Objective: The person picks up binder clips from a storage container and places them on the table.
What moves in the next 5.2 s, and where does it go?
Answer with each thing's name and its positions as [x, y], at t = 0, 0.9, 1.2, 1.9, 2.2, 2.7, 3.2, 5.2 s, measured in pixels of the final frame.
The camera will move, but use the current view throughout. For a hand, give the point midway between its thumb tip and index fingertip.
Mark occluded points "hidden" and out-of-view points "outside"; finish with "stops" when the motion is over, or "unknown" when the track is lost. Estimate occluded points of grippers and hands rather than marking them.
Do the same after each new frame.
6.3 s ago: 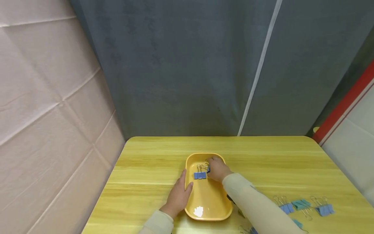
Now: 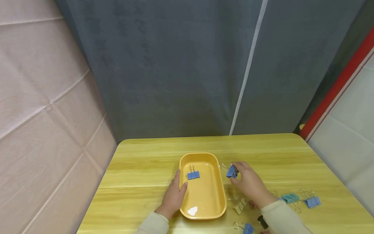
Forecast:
blue binder clip: [232, 172] [253, 179] [258, 181] [274, 186] [281, 190] [297, 200] [305, 210] hidden
right hand: [233, 172] [253, 181] [258, 182] [274, 188] [282, 191] [298, 202] [306, 212] unknown

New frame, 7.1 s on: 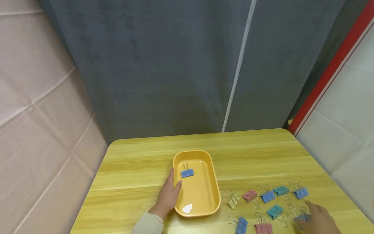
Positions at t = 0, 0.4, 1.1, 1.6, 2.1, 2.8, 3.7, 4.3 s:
right hand: [301, 215] [291, 200] [260, 178] [237, 168] [216, 166] [195, 166] [185, 169] [183, 169]

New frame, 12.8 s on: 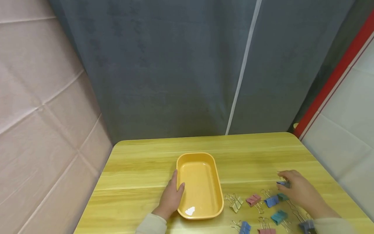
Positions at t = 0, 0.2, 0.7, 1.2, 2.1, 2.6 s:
blue binder clip: [284, 183] [289, 186] [303, 192] [309, 198] [318, 209] [318, 211]
right hand: [278, 182] [284, 184] [298, 191] [306, 199] [314, 209] [314, 214]

